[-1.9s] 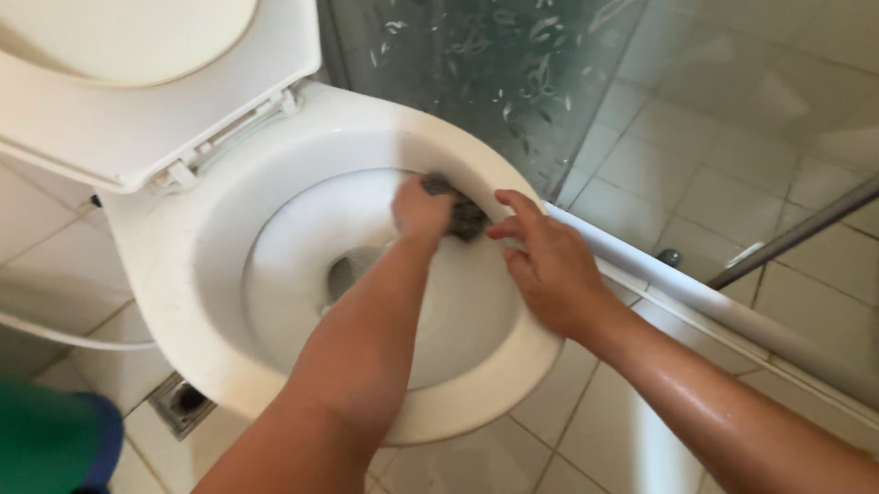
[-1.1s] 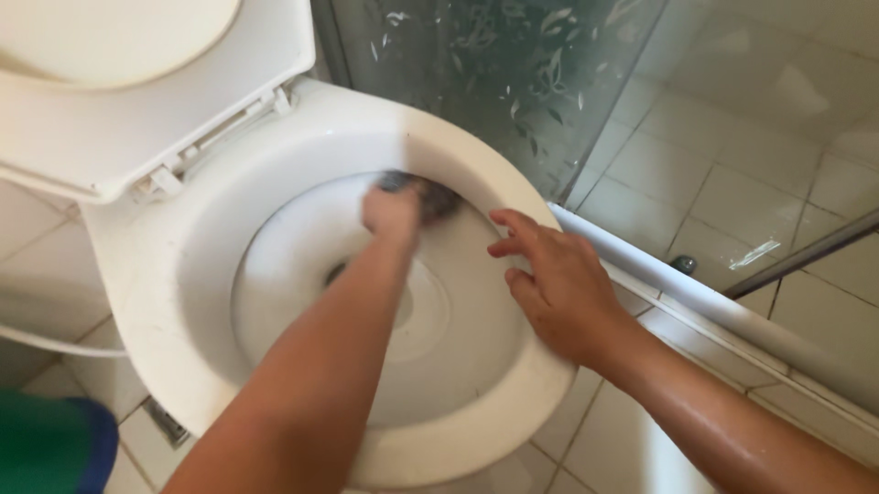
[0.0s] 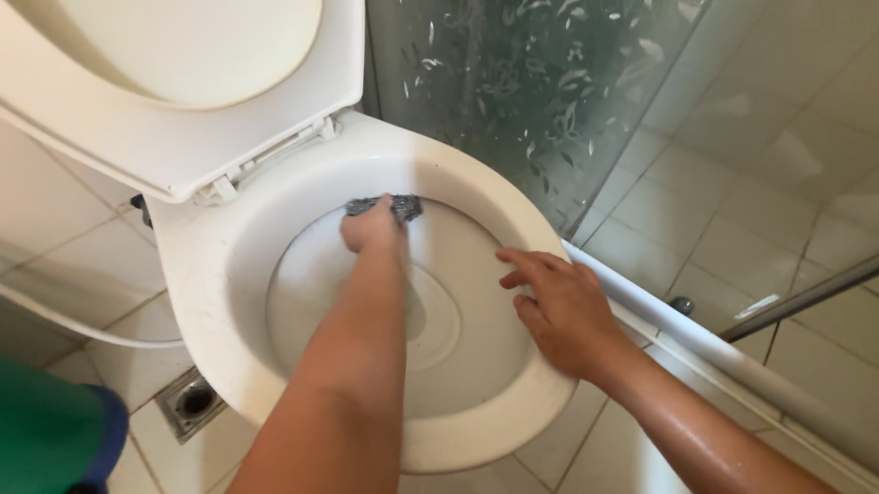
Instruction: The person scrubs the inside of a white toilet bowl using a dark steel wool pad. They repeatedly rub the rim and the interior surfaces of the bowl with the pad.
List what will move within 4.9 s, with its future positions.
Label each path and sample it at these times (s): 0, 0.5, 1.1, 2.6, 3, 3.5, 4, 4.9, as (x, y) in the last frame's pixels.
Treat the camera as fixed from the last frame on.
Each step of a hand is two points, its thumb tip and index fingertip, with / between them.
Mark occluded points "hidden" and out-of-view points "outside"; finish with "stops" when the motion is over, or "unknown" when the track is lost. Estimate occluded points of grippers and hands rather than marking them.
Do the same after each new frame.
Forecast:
dark steel wool pad: (389, 209) (368, 213) (481, 243) (494, 252) (453, 380) (355, 222) (293, 258) (345, 200)
left hand: (386, 197)/(374, 200) (380, 197)/(365, 200) (487, 232)/(477, 222) (502, 245)/(492, 235) (453, 401)/(475, 384) (352, 245)/(352, 235) (331, 251)/(325, 243) (322, 180)/(335, 191)
right hand: (521, 300)/(499, 256) (519, 303)/(495, 276) (524, 305)/(497, 280) (530, 287)/(527, 225) (532, 284)/(527, 221) (539, 286)/(526, 227) (536, 286)/(515, 232) (335, 227)/(356, 181)

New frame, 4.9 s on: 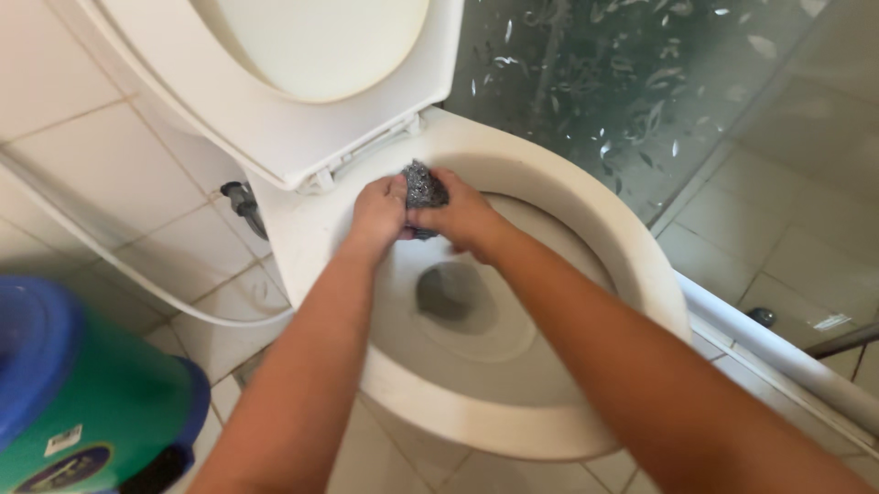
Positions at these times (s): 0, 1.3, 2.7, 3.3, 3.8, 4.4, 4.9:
dark steel wool pad: (423, 196) (434, 226) (415, 296) (422, 333) (413, 303) (417, 215) (508, 194)
left hand: (404, 176)/(413, 187) (400, 191)/(392, 182) (397, 190)/(390, 183) (397, 189)/(391, 183) (399, 191)/(391, 183) (390, 188)/(393, 180) (396, 189)/(394, 175)
right hand: (415, 221)/(433, 179) (423, 205)/(422, 219) (373, 254)/(375, 256) (387, 327)/(372, 311) (377, 305)/(370, 287) (421, 226)/(408, 216) (514, 237)/(512, 233)

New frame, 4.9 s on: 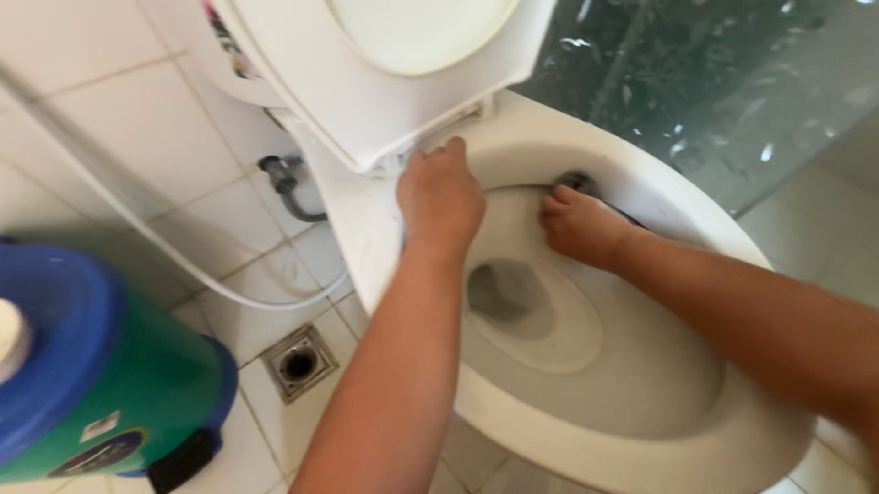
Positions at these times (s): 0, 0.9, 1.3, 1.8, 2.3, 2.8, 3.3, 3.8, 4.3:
dark steel wool pad: (573, 189) (581, 181) (507, 199) (506, 217) (507, 210) (508, 204) hidden hidden hidden
right hand: (575, 236)/(572, 231) (576, 214)/(556, 202) (483, 200)/(502, 191) (483, 210)/(498, 206) (448, 212)/(458, 215) (507, 195)/(516, 212) (417, 260)/(427, 275) (427, 275)/(433, 279) (421, 273)/(421, 268)

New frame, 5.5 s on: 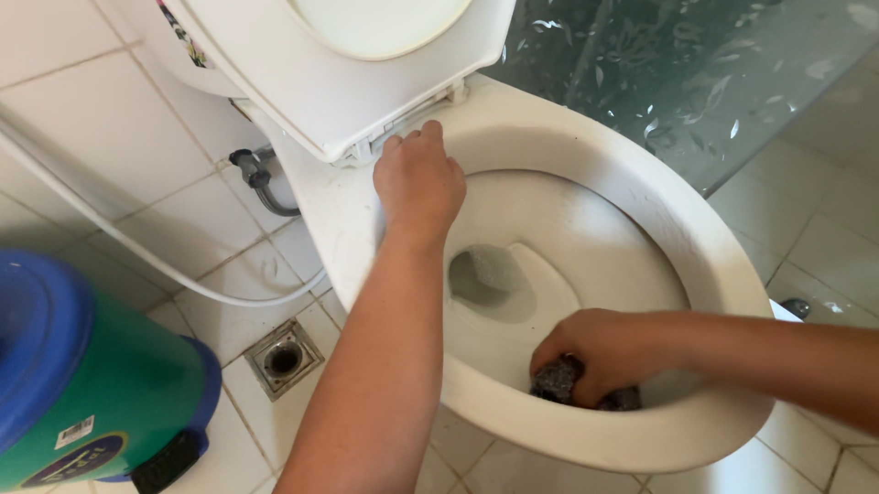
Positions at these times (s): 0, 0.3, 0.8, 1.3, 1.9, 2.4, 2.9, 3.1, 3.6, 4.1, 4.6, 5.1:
dark steel wool pad: (574, 383) (463, 339) (531, 372) (579, 377) (625, 290) (562, 210) (553, 205) (542, 191) (563, 188) (505, 184) (499, 183) (493, 183)
left hand: (445, 162)/(438, 147) (445, 160)/(440, 147) (441, 160)/(438, 145) (438, 159)/(439, 146) (438, 160)/(441, 147) (443, 163)/(442, 148) (442, 168)/(442, 153) (442, 163)/(442, 154) (443, 162)/(443, 148) (436, 161)/(436, 148) (429, 154)/(428, 139) (423, 147)/(421, 137)
right hand: (576, 407)/(539, 391) (462, 353)/(450, 328) (547, 400)/(511, 378) (591, 391)/(569, 376) (658, 300)/(620, 293) (582, 242)/(553, 238) (572, 246)/(559, 243) (546, 226)/(524, 212) (565, 225)/(556, 210) (510, 212)/(501, 205) (467, 221)/(455, 213) (506, 212)/(504, 211)

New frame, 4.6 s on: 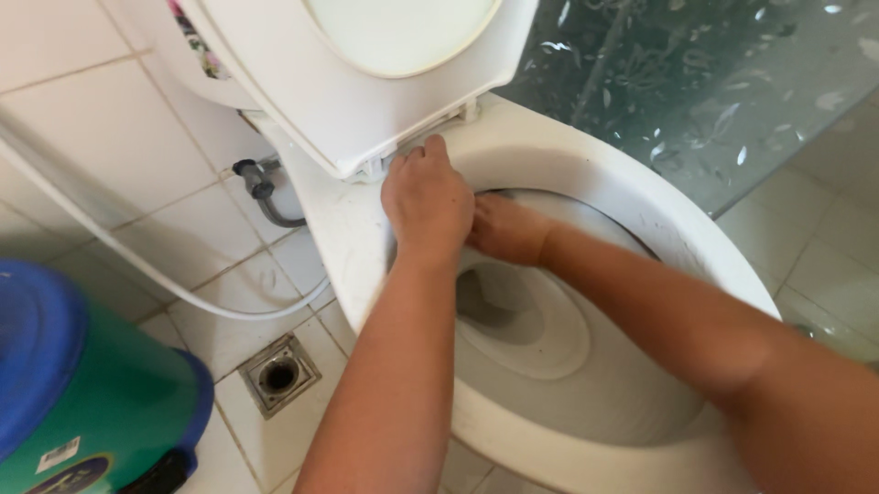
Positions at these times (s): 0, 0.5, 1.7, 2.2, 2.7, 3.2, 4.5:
dark steel wool pad: (509, 200) (503, 199) (567, 217) (461, 320) (459, 304) (481, 326) (598, 354)
left hand: (443, 171)/(442, 156) (438, 164)/(435, 153) (441, 163)/(441, 154) (466, 251)/(453, 204) (448, 259)/(435, 213) (448, 257)/(431, 214) (454, 279)/(442, 230)
right hand: (477, 237)/(464, 229) (515, 230)/(512, 228) (575, 236)/(574, 235) (443, 320)/(438, 306) (439, 300)/(438, 292) (488, 339)/(477, 323) (570, 374)/(557, 366)

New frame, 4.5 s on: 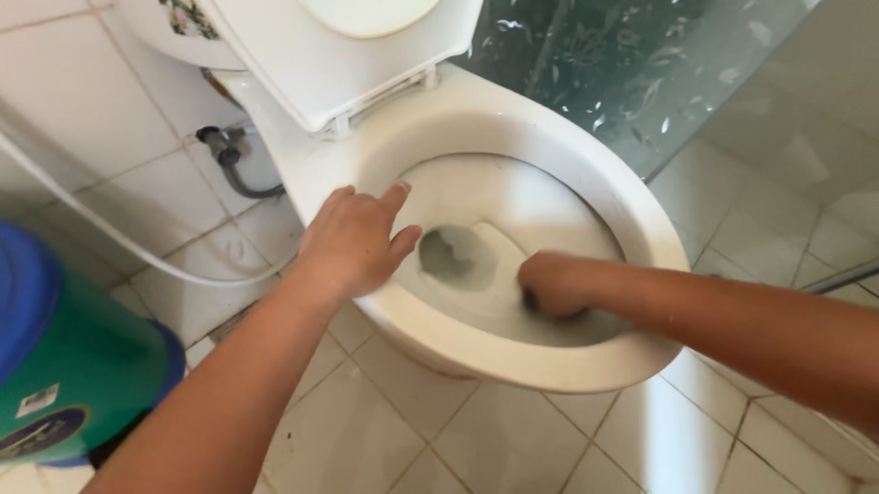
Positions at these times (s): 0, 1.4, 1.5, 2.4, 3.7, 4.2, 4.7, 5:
dark steel wool pad: (547, 305) (525, 331) (566, 304) hidden (438, 297) (543, 327) (479, 319) (415, 267)
left hand: (414, 234)/(401, 191) (414, 235)/(400, 192) (414, 236)/(400, 193) (411, 239)/(397, 199) (414, 239)/(398, 202) (417, 244)/(401, 206) (422, 229)/(397, 188) (430, 225)/(399, 179)
right hand: (522, 323)/(512, 319) (522, 341)/(518, 328) (536, 333)/(534, 329) (494, 331)/(496, 338) (428, 314)/(412, 308) (545, 333)/(529, 316) (475, 335)/(448, 318) (382, 254)/(376, 253)

